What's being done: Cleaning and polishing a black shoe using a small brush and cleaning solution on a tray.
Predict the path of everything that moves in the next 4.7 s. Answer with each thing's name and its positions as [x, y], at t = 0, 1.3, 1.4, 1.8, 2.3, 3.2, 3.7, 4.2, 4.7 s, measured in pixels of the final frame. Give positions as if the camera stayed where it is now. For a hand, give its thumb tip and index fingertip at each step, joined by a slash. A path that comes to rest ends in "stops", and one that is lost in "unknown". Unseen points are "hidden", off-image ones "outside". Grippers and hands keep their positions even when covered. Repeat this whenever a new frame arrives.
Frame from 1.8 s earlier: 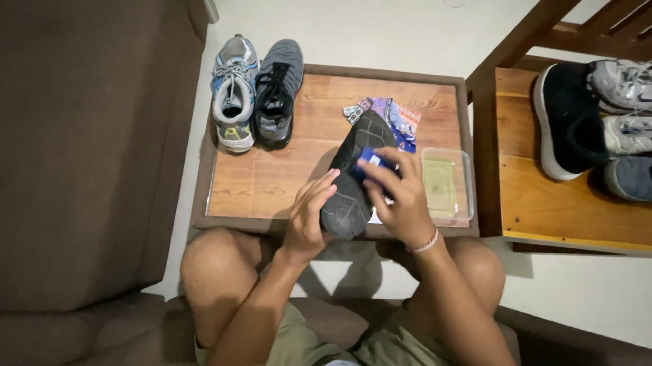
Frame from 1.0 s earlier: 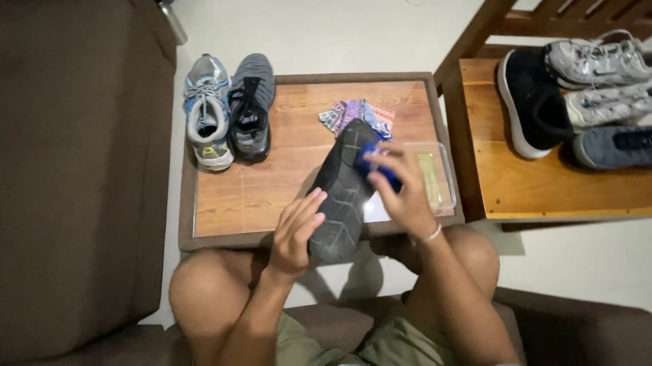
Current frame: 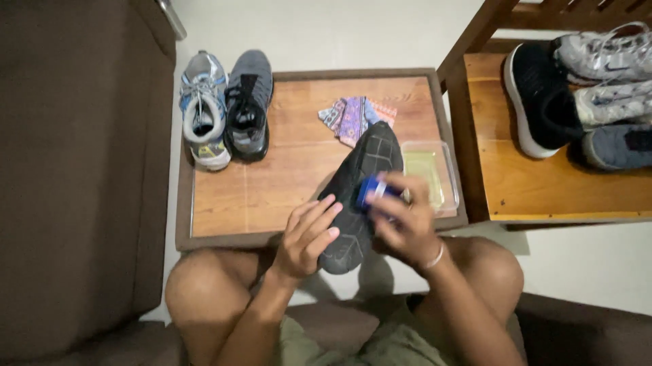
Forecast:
black slip-on shoe: [357, 195] [345, 176] [341, 177] [338, 175] [339, 188] [333, 185] [343, 179] [350, 186] [346, 177]
small blue brush: [379, 195] [342, 210] [328, 238] [335, 216] [379, 145] [360, 187] [344, 210] [376, 156] [447, 165]
left hand: [335, 237]/[341, 228] [331, 231]/[318, 207] [326, 230]/[313, 205] [328, 232]/[310, 201] [317, 231]/[310, 208] [329, 237]/[314, 202] [337, 228]/[315, 195] [329, 218]/[323, 205] [318, 217]/[313, 201]
right hand: [372, 208]/[370, 192] [337, 229]/[329, 215] [328, 249]/[319, 237] [333, 230]/[325, 216] [375, 149]/[369, 132] [352, 198]/[344, 182] [341, 218]/[331, 202] [372, 170]/[368, 155] [441, 168]/[450, 153]

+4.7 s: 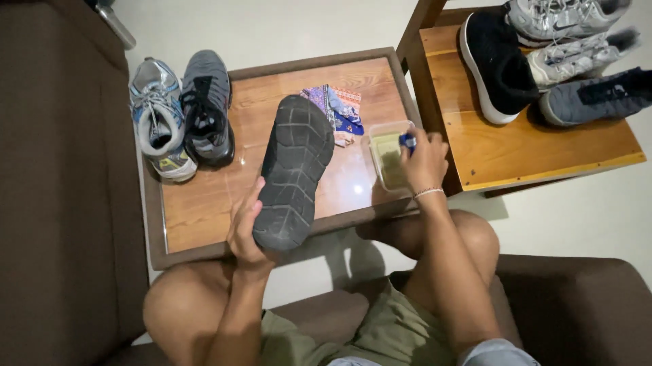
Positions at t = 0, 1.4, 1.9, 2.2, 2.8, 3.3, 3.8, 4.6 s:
black slip-on shoe: [294, 173] [309, 193] [295, 191] [284, 195] [283, 195] [281, 195] [271, 192] [265, 186]
small blue brush: [410, 144] [349, 130] [326, 147] [304, 187] [308, 162] [306, 149] [300, 176] [343, 196]
left hand: [272, 218]/[264, 202] [283, 230]/[279, 211] [284, 227]/[279, 203] [295, 240]/[267, 195] [303, 249]/[265, 187] [295, 250]/[268, 197] [293, 242]/[267, 194] [291, 229]/[285, 190]
right hand: [404, 148]/[410, 132] [340, 137]/[336, 122] [320, 159]/[313, 142] [303, 198]/[293, 183] [304, 166]/[295, 152] [305, 152]/[298, 137] [299, 180]/[292, 165] [346, 181]/[337, 169]

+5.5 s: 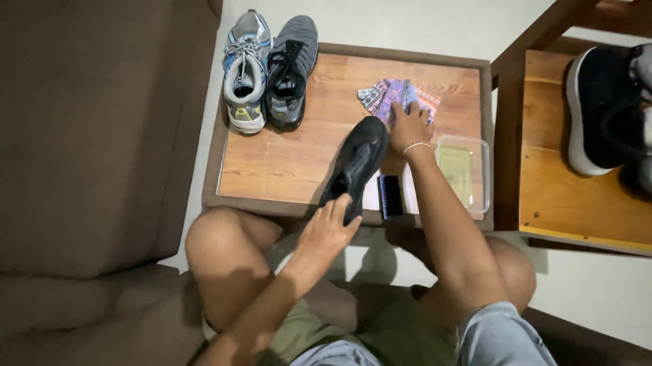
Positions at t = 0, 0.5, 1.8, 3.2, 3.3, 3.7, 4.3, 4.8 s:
black slip-on shoe: [357, 168] [356, 171] [342, 152] [348, 181] [342, 180] [343, 165] [356, 171] [319, 128]
purple patterned cloth: [399, 102] [408, 107] [296, 210] [288, 232] [320, 185] [310, 238] [339, 283] [329, 206]
left hand: [353, 225]/[357, 218] [346, 207]/[338, 205] [304, 182]/[307, 187] [357, 227]/[310, 189] [354, 223]/[322, 191] [341, 207]/[328, 193] [357, 162]/[348, 151] [304, 118]/[284, 121]
right hand: [385, 124]/[392, 104] [425, 111]/[423, 91] [335, 222]/[318, 203] [350, 212]/[340, 190] [377, 171]/[367, 157] [362, 228]/[353, 219] [404, 228]/[397, 219] [330, 200]/[323, 196]

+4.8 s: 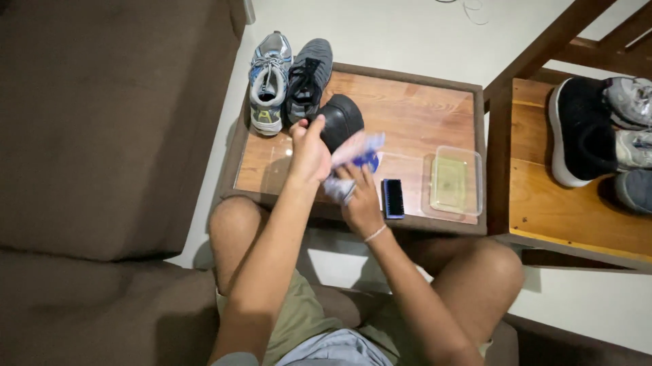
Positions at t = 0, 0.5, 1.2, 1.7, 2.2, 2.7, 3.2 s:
black slip-on shoe: [337, 122] [320, 127] [308, 80] [273, 44] stops
purple patterned cloth: [354, 163] [348, 164] [337, 191] [337, 192] [379, 132] stops
left hand: [325, 112]/[307, 116] [312, 120]/[291, 114] [316, 71]/[317, 38] [254, 85]/[279, 66] [277, 81]/[270, 38] [283, 76]/[274, 36] [288, 62]/[265, 25]
right hand: [343, 186]/[336, 183] [351, 176]/[342, 177] [361, 197]/[352, 193] [360, 195]/[350, 190] [400, 131]/[391, 126] [395, 148]/[392, 131] [389, 147]/[386, 137]

